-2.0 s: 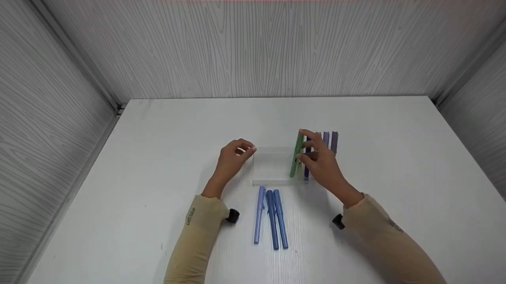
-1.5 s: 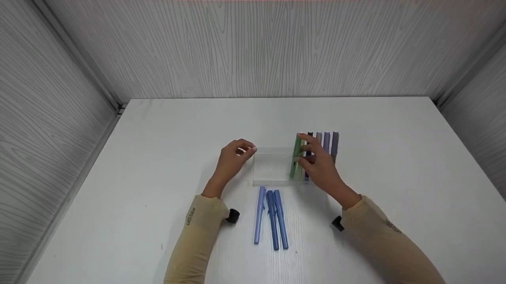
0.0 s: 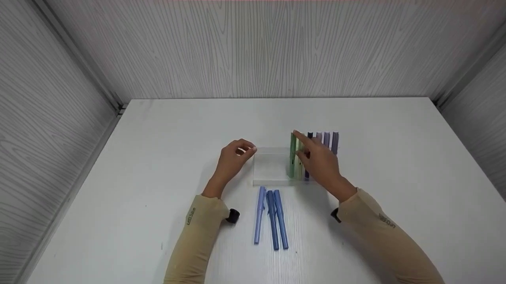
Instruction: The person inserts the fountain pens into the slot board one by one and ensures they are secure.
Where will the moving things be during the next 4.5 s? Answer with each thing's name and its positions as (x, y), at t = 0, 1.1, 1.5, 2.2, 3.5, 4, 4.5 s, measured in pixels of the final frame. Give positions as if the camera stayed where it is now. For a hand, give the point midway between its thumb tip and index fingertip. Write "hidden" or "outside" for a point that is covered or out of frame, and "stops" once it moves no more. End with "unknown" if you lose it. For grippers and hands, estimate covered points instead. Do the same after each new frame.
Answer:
medium blue fountain pen: (281, 219) (281, 219) (281, 219) (281, 219) (282, 222) (285, 219) (290, 211)
right hand: (292, 138) (277, 171) (272, 186) (272, 195) (273, 202) (274, 198) (277, 190)

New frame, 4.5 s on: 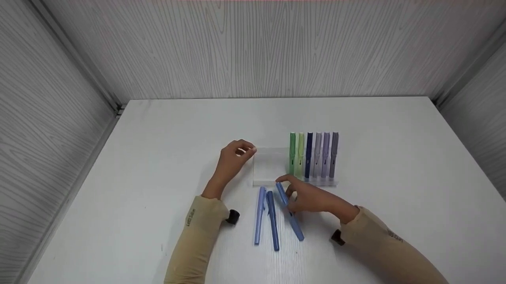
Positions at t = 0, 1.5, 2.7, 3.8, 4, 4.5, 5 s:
medium blue fountain pen: (290, 211) (288, 172) (290, 157) (287, 158) stops
right hand: (277, 191) (285, 153) (290, 143) (285, 145) (284, 145) (282, 145) (281, 142)

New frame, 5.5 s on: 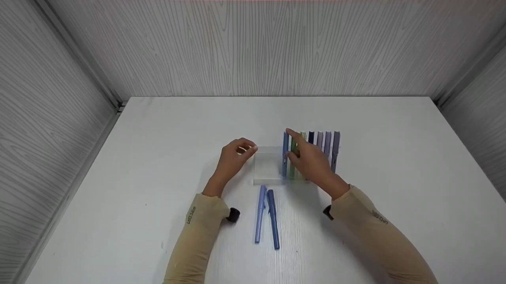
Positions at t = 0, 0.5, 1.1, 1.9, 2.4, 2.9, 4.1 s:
right hand: (282, 138) (283, 144) (277, 168) (265, 200) stops

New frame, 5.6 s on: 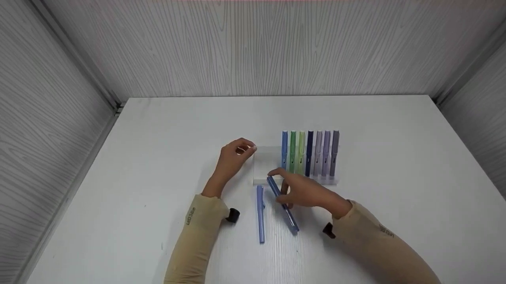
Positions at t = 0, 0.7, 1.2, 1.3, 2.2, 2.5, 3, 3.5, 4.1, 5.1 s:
dark blue fountain pen: (284, 204) (280, 186) (279, 173) (278, 171) (281, 155) (280, 154) (279, 154) stops
right hand: (268, 185) (270, 165) (274, 154) (274, 152) (277, 138) (278, 137) (277, 139) stops

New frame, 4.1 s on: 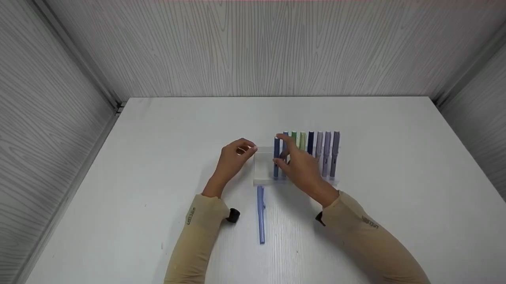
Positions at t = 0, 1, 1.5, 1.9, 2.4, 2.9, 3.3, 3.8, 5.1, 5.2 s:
light periwinkle blue fountain pen: (261, 215) (261, 215) (261, 215) (261, 215) (261, 215) (261, 215) (261, 215) (262, 217) (272, 213) (273, 211)
right hand: (272, 143) (273, 139) (271, 146) (265, 159) (258, 187) (255, 194) (254, 193) (253, 196) (257, 192) (258, 190)

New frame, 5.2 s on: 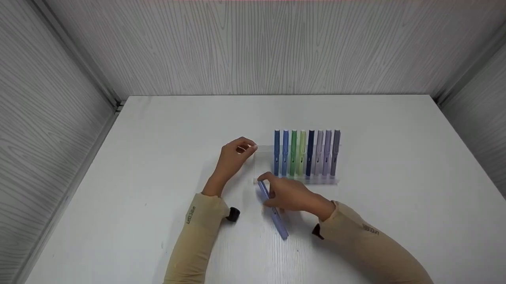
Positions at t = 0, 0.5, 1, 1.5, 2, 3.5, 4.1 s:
light periwinkle blue fountain pen: (273, 210) (270, 193) (271, 171) (273, 159) (274, 152) (269, 153) (269, 153)
right hand: (258, 189) (258, 171) (263, 149) (268, 139) (269, 134) (264, 139) (263, 138)

